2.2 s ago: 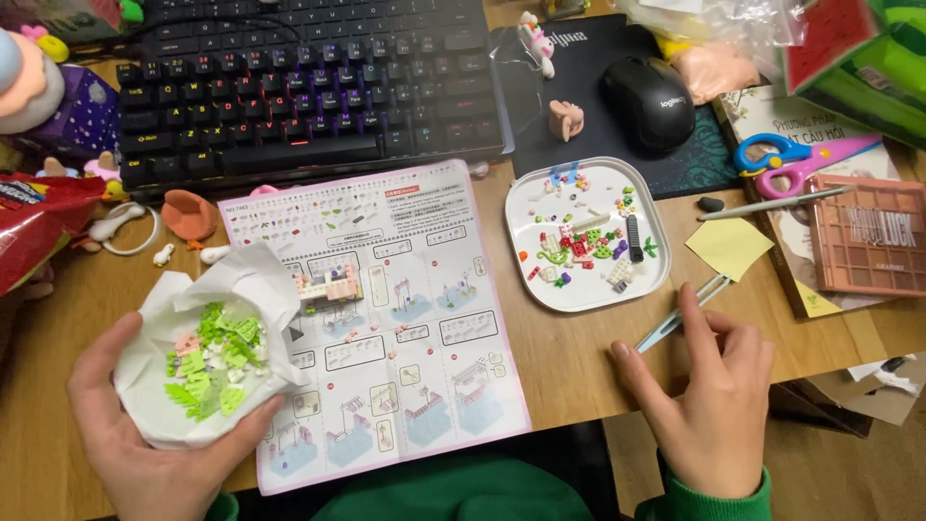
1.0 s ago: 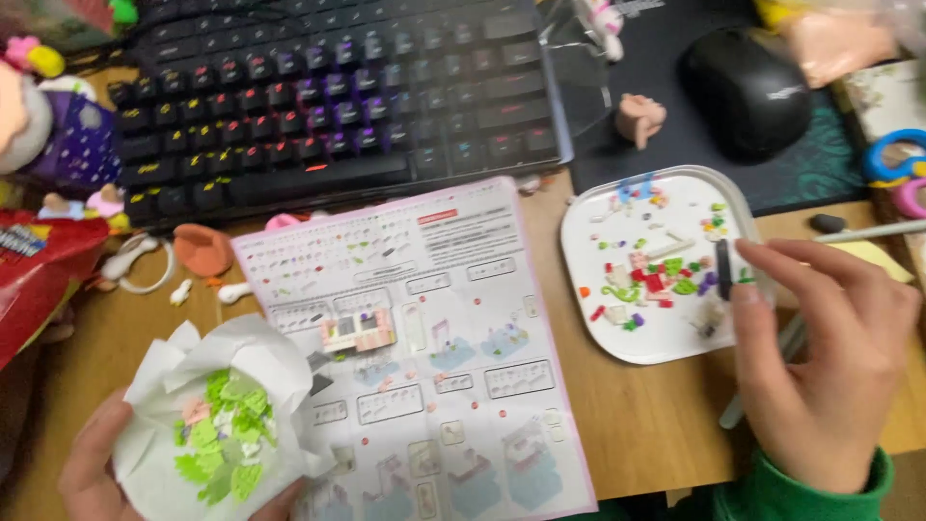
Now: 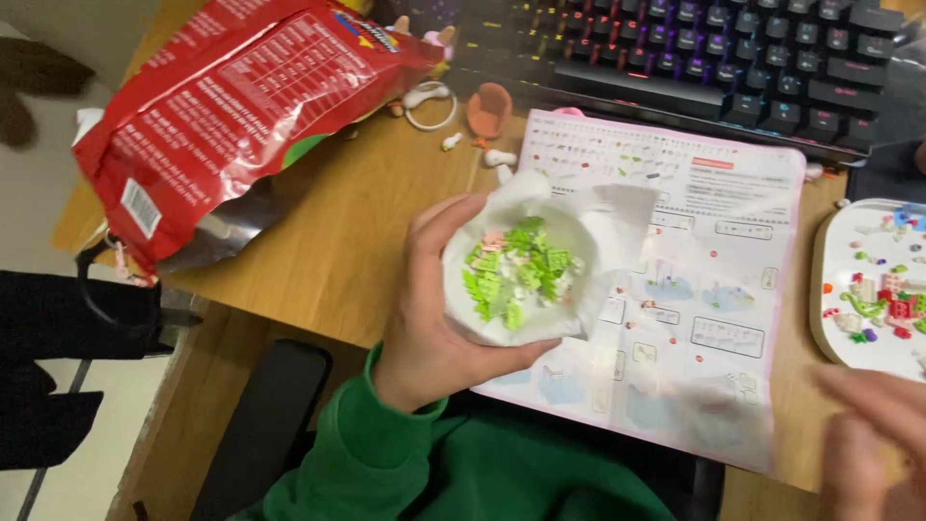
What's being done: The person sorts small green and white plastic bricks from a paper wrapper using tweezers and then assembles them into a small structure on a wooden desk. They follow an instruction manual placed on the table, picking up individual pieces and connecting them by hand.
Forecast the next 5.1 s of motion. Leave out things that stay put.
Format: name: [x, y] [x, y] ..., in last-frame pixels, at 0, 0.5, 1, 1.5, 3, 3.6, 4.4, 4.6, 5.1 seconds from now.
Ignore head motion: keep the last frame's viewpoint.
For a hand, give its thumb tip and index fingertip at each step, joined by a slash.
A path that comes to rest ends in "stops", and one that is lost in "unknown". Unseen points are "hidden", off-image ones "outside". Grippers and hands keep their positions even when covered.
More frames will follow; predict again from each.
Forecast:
white paper-lined cup of green bricks: [528, 268] [536, 350] [545, 363] [553, 366] [418, 384] [520, 341] [524, 339] [524, 337] [518, 307]
left hand: [550, 340]/[475, 201] [555, 414]/[497, 290] [571, 429]/[510, 300] [576, 430]/[524, 307] [461, 448]/[393, 299] [526, 415]/[481, 255] [547, 402]/[526, 260] [546, 391]/[519, 259] [539, 381]/[476, 240]
right hand: [855, 414]/[828, 372] [574, 415]/[540, 367] [638, 446]/[600, 373] [570, 468]/[531, 390] [428, 354]/[454, 355] [651, 320]/[653, 317] [519, 308]/[535, 310] [527, 307]/[543, 309] [689, 292]/[697, 287]

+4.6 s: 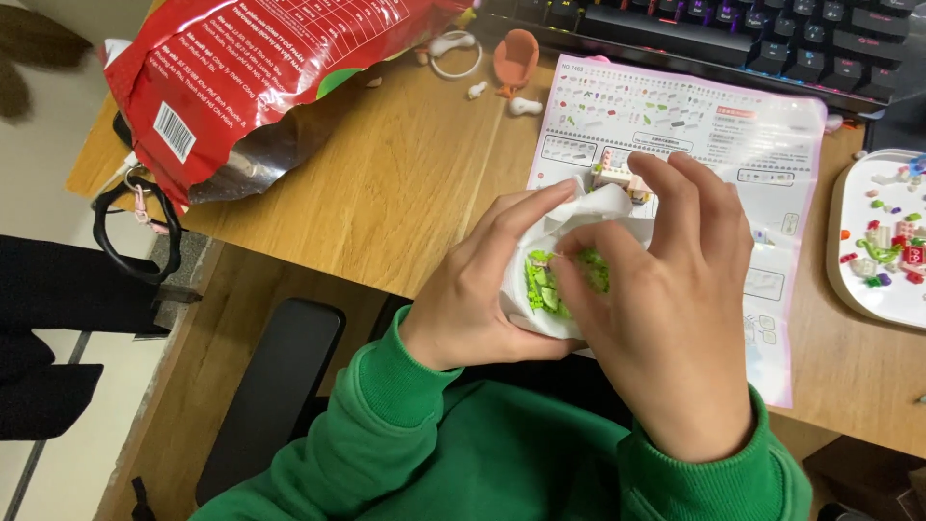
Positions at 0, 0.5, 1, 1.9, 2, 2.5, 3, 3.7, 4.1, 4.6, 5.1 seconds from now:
white paper-lined cup of green bricks: [561, 275] [555, 247] [555, 240] [611, 231] [615, 233] [628, 244] [627, 238] [617, 241] stops
left hand: [579, 332]/[562, 193] [571, 323]/[516, 177] [575, 310]/[507, 166] [587, 347]/[508, 209] [566, 317]/[496, 200] [562, 295]/[528, 196] [563, 298]/[523, 201] [555, 292]/[518, 205] stops
right hand: [563, 248]/[580, 248] [729, 226]/[738, 221] [800, 248]/[779, 240] [690, 249]/[653, 227] [703, 240]/[651, 226] [726, 233]/[721, 171] [649, 274]/[661, 222] [687, 275]/[663, 250] [633, 273]/[625, 238] [653, 287]/[633, 255] [671, 288]/[652, 240]

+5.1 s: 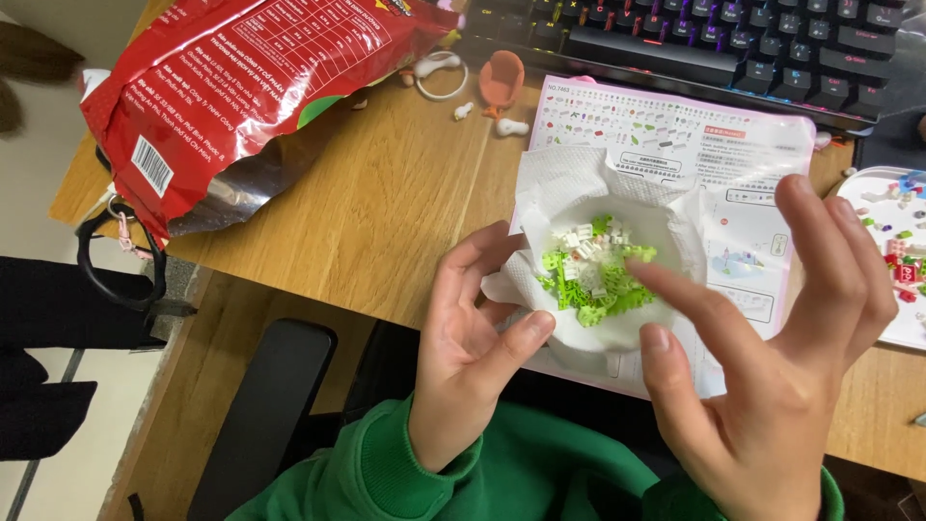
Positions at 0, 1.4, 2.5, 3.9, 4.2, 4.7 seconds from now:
white paper-lined cup of green bricks: [605, 266] [604, 265] [584, 263] [453, 196] [432, 208] [449, 195]
left hand: [546, 319]/[506, 229] [548, 321]/[509, 228] [538, 313]/[497, 228] [387, 245]/[337, 171] [349, 231]/[336, 177] unknown
right hand: [660, 313]/[640, 263] [661, 303]/[603, 240] [650, 310]/[598, 241] outside outside outside

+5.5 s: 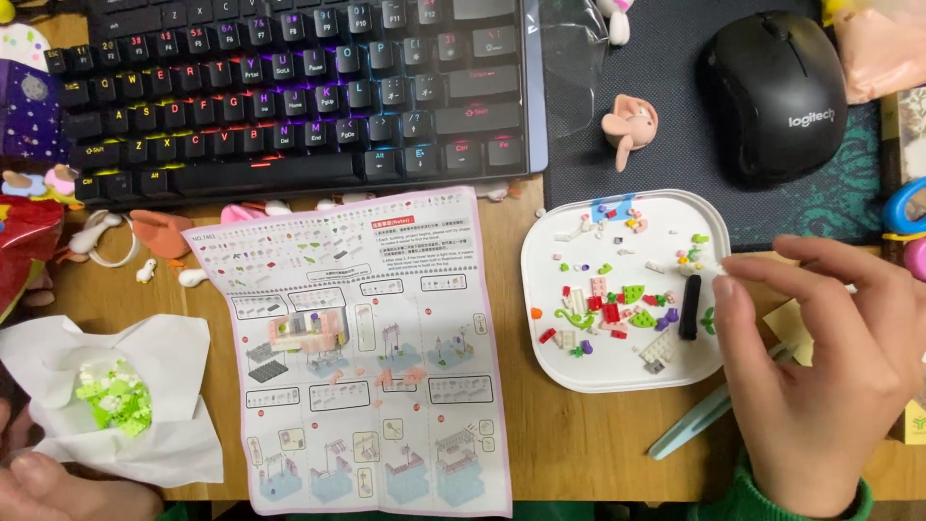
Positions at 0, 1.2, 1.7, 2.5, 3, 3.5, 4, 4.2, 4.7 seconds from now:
tiny white brick: hidden [678, 275] [675, 264] [442, 352] [433, 341] [416, 350] hidden hidden hidden
right hand: [740, 261]/[744, 259] [702, 275]/[705, 278] [683, 263]/[696, 261] [452, 346]/[465, 342] [441, 337]/[455, 330] [423, 347]/[435, 341] [448, 368]/[437, 356] [442, 385]/[432, 393] [418, 417]/[401, 394]

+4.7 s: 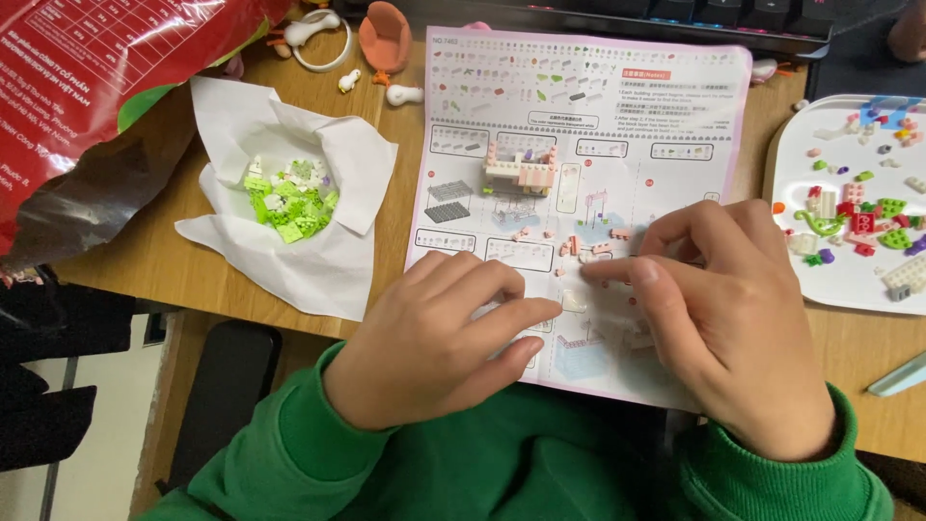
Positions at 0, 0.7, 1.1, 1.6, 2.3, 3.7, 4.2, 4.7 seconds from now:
small pink and white brick piece: [619, 234] [619, 234] [618, 232] [654, 218] [574, 415] [292, 177] [298, 179] [299, 187]
left hand: [533, 335]/[547, 309] [536, 332]/[547, 281] [536, 334]/[508, 313] [491, 310]/[494, 308] [561, 396]/[565, 390] [287, 181]/[275, 161] [290, 185]/[278, 167] [295, 195]/[283, 181]
right hand: [646, 263]/[590, 260] [659, 236]/[651, 234] [634, 241]/[636, 223] [670, 218]/[680, 229] [589, 406]/[584, 391] outside [862, 261]/[867, 242] [848, 260]/[865, 241]

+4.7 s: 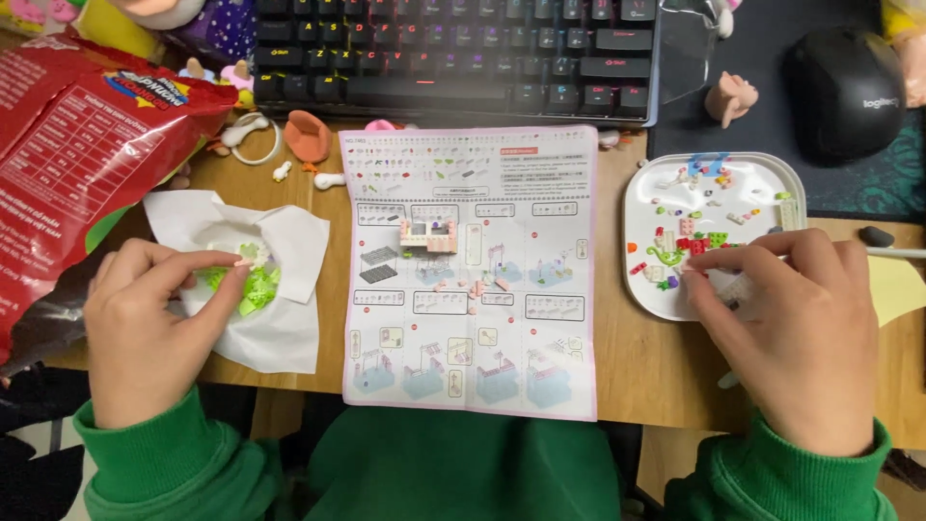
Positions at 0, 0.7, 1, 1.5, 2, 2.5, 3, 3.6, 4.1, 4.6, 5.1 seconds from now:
small pink brick: [684, 265] [641, 265] [533, 264] [510, 254] stops
left hand: [242, 269]/[230, 258] [249, 271]/[240, 257] [250, 275]/[240, 259] [248, 274]/[240, 259] [251, 274]/[242, 260] [260, 271]/[248, 258] [409, 274]/[398, 268] [396, 273]/[395, 265] [449, 343]/[421, 301] [455, 354]/[418, 304] [453, 363]/[418, 321]
right hand: [695, 276]/[706, 260] [646, 268]/[651, 268] [531, 275]/[542, 264] [556, 272]/[549, 260] [571, 283]/[562, 267] [542, 266]/[530, 246] [551, 265]/[547, 261] [545, 273]/[541, 265] [512, 340]/[520, 271] [518, 348]/[524, 286] [524, 302]/[531, 295]

